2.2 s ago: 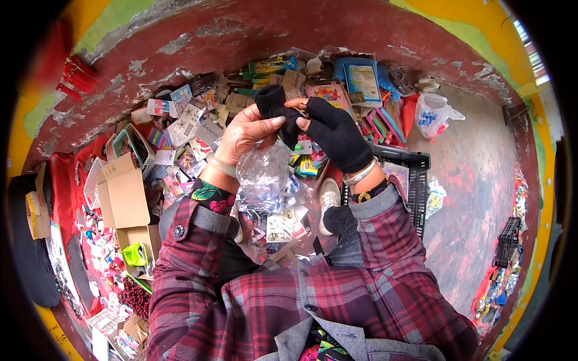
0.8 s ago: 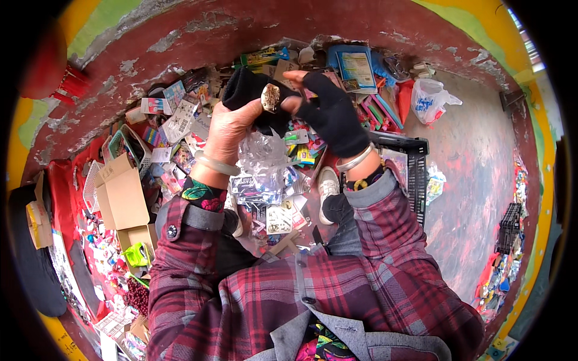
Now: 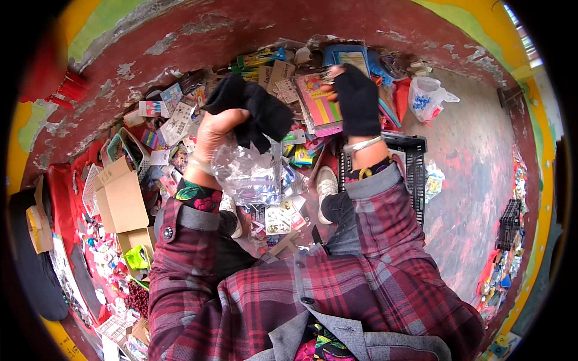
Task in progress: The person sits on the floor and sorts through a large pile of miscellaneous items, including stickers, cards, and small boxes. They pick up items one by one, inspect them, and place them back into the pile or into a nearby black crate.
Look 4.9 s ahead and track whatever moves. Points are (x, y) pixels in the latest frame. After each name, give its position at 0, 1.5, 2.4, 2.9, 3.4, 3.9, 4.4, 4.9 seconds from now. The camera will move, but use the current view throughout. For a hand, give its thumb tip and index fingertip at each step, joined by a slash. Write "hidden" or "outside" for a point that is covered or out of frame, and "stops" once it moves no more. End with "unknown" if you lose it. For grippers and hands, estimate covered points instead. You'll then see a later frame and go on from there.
black fingerless glove: (254, 108) (280, 113) (272, 106) (258, 106) (253, 106) (255, 107) (257, 110) (253, 104)
clear plastic bag: (246, 169) (253, 166) (258, 168) (253, 155) (255, 157) (255, 158) stops
left hand: (244, 108)/(253, 94) (251, 101)/(257, 105) (262, 97)/(275, 115) (248, 106)/(255, 103) (244, 106)/(248, 104) (244, 108)/(249, 105) (248, 109)/(252, 106) (246, 110)/(238, 74)
right hand: (331, 69)/(325, 75) (312, 90)/(302, 92) (286, 112)/(283, 103) (391, 66)/(335, 42) (394, 62)/(379, 64) (388, 62)/(358, 68) (337, 71)/(331, 79) (287, 117)/(276, 85)

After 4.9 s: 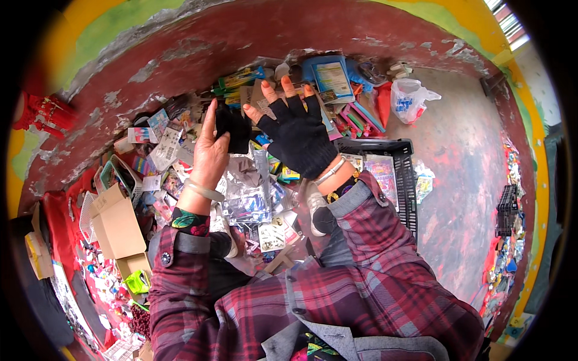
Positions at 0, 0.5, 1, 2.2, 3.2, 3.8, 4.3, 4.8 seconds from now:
black fingerless glove: (234, 128) (243, 136) (240, 126) (220, 112) (228, 115) (228, 114) (258, 155) (248, 136)
clear plastic bag: (244, 177) (245, 186) (247, 185) (244, 183) (244, 195) (246, 188) (246, 196) (251, 197)
left hand: (228, 134)/(217, 99) (233, 144)/(245, 137) (256, 140)/(252, 132) (238, 128)/(234, 126) (247, 134)/(242, 133) (246, 130)/(242, 128) (258, 144)/(257, 137) (258, 147)/(253, 146)
right hand: (266, 139)/(252, 109) (273, 132)/(263, 113) (288, 106)/(251, 101) (244, 142)/(236, 120) (250, 163)/(241, 117) (254, 132)/(241, 128) (298, 98)/(268, 93) (275, 111)/(254, 107)

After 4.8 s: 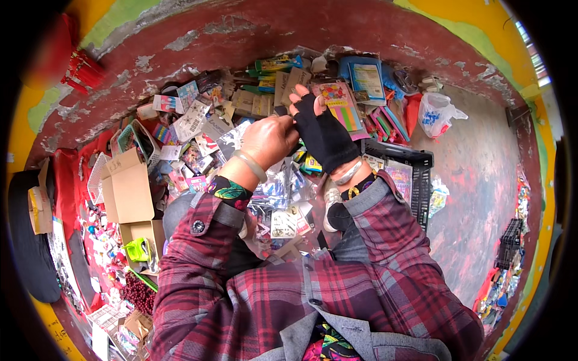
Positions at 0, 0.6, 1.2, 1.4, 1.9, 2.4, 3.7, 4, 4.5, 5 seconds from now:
black fingerless glove: (285, 117) (284, 128) (276, 149) (272, 158) hidden hidden hidden (288, 158) (281, 160) (278, 155)
clear plastic bag: (278, 179) (270, 166) (265, 176) (267, 183) (268, 186) (266, 181) (270, 182) (274, 183) (270, 183) (265, 176)
left hand: (294, 130)/(288, 129) (281, 114)/(278, 108) (282, 133)/(282, 129) (274, 141)/(276, 132) (277, 138)/(276, 134) (270, 119)/(269, 115) (279, 140)/(275, 137) (287, 138)/(285, 132) (279, 135)/(277, 130) (272, 119)/(266, 118)
right hand: (321, 96)/(297, 90) (343, 89)/(306, 79) (286, 145)/(272, 110) (275, 168)/(264, 117) (268, 174)/(261, 118) (264, 152)/(259, 118) (272, 142)/(271, 116) (281, 139)/(276, 116) (276, 148)/(268, 125) (271, 144)/(272, 110)

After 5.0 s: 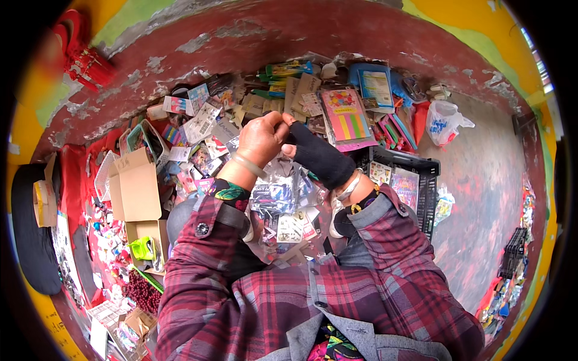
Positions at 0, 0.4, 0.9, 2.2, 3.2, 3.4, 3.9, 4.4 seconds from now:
black fingerless glove: (290, 160) (288, 155) hidden (300, 147) (290, 150) (287, 146) (290, 140) (292, 132)
left hand: (285, 125)/(279, 124) (292, 140)/(292, 134) (280, 131)/(276, 129) (297, 120)/(294, 117) (291, 128)/(291, 118) (284, 120)/(285, 115) (287, 117)/(282, 116) (292, 103)/(285, 107)
right hand: (283, 149)/(285, 116) (282, 169)/(288, 128) (274, 155)/(275, 130) (300, 111)/(290, 119) (299, 122)/(286, 121) (288, 133)/(276, 125) (309, 117)/(300, 102) (293, 126)/(281, 114)

